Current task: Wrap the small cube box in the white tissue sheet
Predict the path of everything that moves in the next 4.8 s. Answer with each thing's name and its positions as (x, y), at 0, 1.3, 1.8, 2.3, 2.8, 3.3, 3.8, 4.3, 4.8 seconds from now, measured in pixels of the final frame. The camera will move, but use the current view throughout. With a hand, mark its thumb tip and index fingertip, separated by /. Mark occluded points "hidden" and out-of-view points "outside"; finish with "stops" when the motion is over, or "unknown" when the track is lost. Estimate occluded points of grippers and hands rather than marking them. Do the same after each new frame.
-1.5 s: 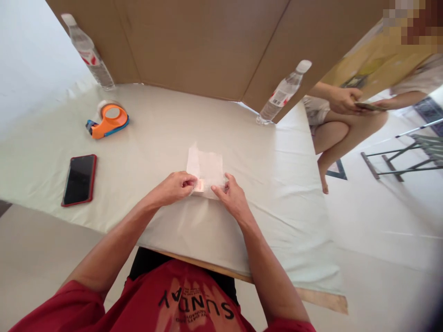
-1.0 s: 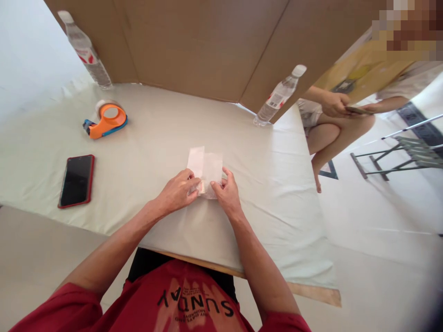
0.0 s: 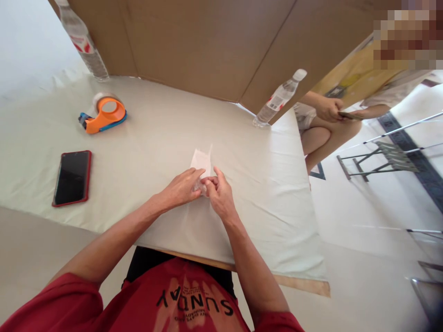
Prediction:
white tissue sheet: (202, 169) (200, 172) (200, 175) (201, 191) (201, 186) (195, 187) (195, 185) (194, 186) (191, 187)
small cube box with red print: (202, 189) hidden (201, 190) (200, 194) (199, 190) (196, 192) (195, 189) (195, 189) (191, 188)
left hand: (198, 189)/(205, 177) (200, 185)/(207, 181) (199, 184)/(193, 166) (197, 186)/(196, 183) (194, 185)/(194, 182) (196, 190)/(195, 183) (196, 187)/(198, 175) (196, 184)/(197, 175) (192, 182)/(194, 180)
right hand: (206, 181)/(211, 165) (201, 165)/(205, 166) (203, 171)/(200, 172) (206, 194)/(198, 187) (202, 190)/(199, 184) (199, 182)/(198, 185) (199, 179)/(197, 173) (195, 175)/(193, 178) (194, 185)/(189, 179)

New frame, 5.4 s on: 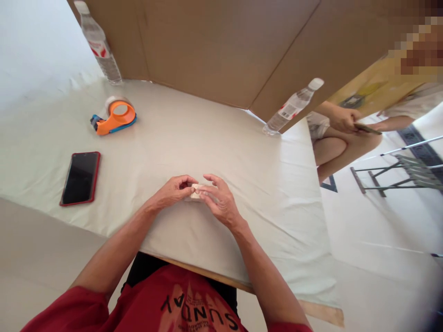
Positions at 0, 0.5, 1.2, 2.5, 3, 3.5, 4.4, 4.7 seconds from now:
white tissue sheet: (197, 192) (196, 193) (197, 190) (198, 184) (199, 184) (202, 180) (201, 178) (201, 175)
left hand: (195, 189)/(198, 186) (194, 189)/(197, 184) (192, 196)/(196, 174) (195, 186)/(193, 169) (194, 186)/(199, 174) (191, 181)/(186, 177) (180, 176)/(179, 166) (178, 173)/(178, 162)
right hand: (202, 192)/(196, 187) (204, 194)/(203, 185) (205, 190)/(202, 184) (209, 150)/(209, 156) (197, 182)/(203, 178) (208, 175)/(211, 173) (231, 172)/(234, 165) (202, 193)/(205, 179)

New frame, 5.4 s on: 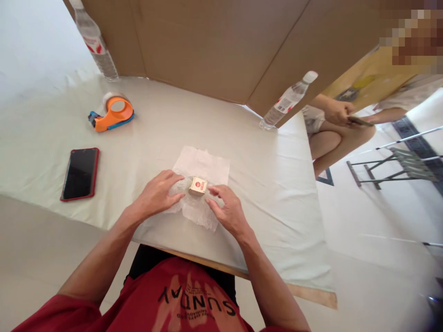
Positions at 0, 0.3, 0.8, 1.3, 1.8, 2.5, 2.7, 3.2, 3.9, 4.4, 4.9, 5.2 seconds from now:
white tissue sheet: (200, 185) (200, 185) (200, 185) (200, 185) (200, 185) (200, 185) (200, 185) (200, 185) (198, 172) (200, 166) stops
small cube box with red print: (198, 186) (215, 182) (250, 193) (254, 189) (257, 190) (214, 183) (195, 184) (196, 184) (197, 184) (198, 183) (197, 186) (197, 187)
left hand: (182, 192)/(185, 179) (190, 211)/(195, 181) (195, 207)/(195, 179) (189, 202)/(190, 181) (188, 203)/(191, 183) (188, 203)/(190, 173) (189, 204)/(189, 174) (182, 212)/(188, 185) (186, 195)/(187, 189) (194, 179)/(192, 184) stops
right hand: (205, 199)/(203, 188) (215, 189)/(218, 174) (246, 190)/(247, 181) (252, 193)/(259, 179) (198, 177)/(196, 169) (213, 189)/(215, 172) (195, 190)/(191, 175) (200, 192)/(199, 176) (210, 188)/(207, 191) (204, 182)/(206, 186) stops

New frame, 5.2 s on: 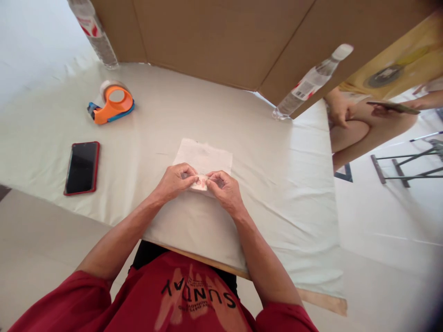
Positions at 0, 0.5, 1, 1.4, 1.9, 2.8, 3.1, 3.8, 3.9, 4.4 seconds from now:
white tissue sheet: (203, 166) (204, 166) (201, 166) (202, 167) (205, 166) (214, 169) (214, 171) (210, 172) (210, 171) (206, 166)
left hand: (197, 177)/(195, 181) (190, 177)/(189, 171) (171, 179)/(175, 174) (178, 178)/(168, 169) (181, 177)/(173, 179) (194, 183)/(199, 182) (196, 183)/(198, 184) (198, 187)/(201, 184) stops
right hand: (208, 180)/(210, 181) (198, 189)/(195, 185) (195, 189)/(195, 182) (195, 184)/(194, 177) (200, 184)/(193, 184) (207, 186)/(198, 183) (222, 187)/(217, 182) (217, 184)/(229, 170) (218, 184)/(227, 168) (206, 183)/(212, 167)

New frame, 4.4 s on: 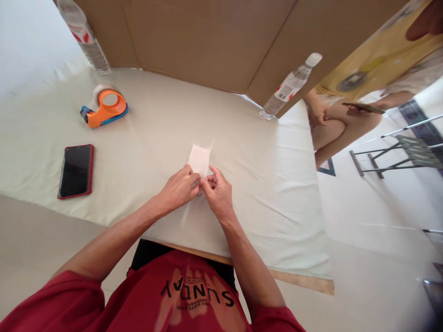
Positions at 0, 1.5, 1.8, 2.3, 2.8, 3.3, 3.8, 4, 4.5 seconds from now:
white tissue sheet: (201, 164) (197, 166) (196, 172) (195, 188) (196, 176) stops
left hand: (196, 184)/(197, 185) (194, 181)/(198, 176) (193, 179)/(188, 163) (191, 187)/(191, 181) (192, 176)/(191, 174) (197, 184)/(193, 161) stops
right hand: (201, 180)/(207, 165) (198, 161)/(198, 161) (199, 172)/(196, 172) (198, 197)/(193, 182) (199, 177)/(197, 175) (203, 170)/(201, 172) (198, 176)/(195, 168) (198, 176)/(193, 170) (201, 170)/(202, 160)

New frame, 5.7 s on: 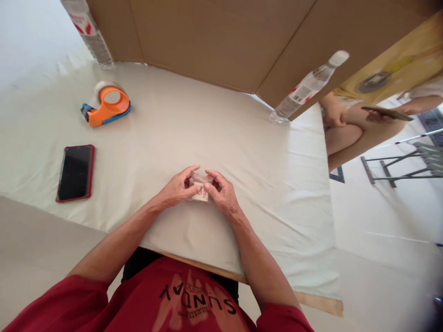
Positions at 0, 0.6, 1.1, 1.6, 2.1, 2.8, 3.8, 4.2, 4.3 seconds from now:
left hand: (201, 188)/(200, 167) (201, 188)/(202, 170) (200, 186)/(201, 169) (199, 185)/(202, 170) (197, 186)/(202, 181) (197, 185)/(199, 184) (194, 188)/(202, 173) (195, 187)/(199, 167) (195, 186)/(198, 169)
right hand: (204, 183)/(203, 172) (202, 177)/(202, 184) (203, 190)/(198, 184) (202, 191)/(197, 189) (203, 194)/(206, 176) (197, 198)/(201, 183) (196, 199)/(200, 180) (211, 181)/(208, 173) (212, 177)/(209, 173)

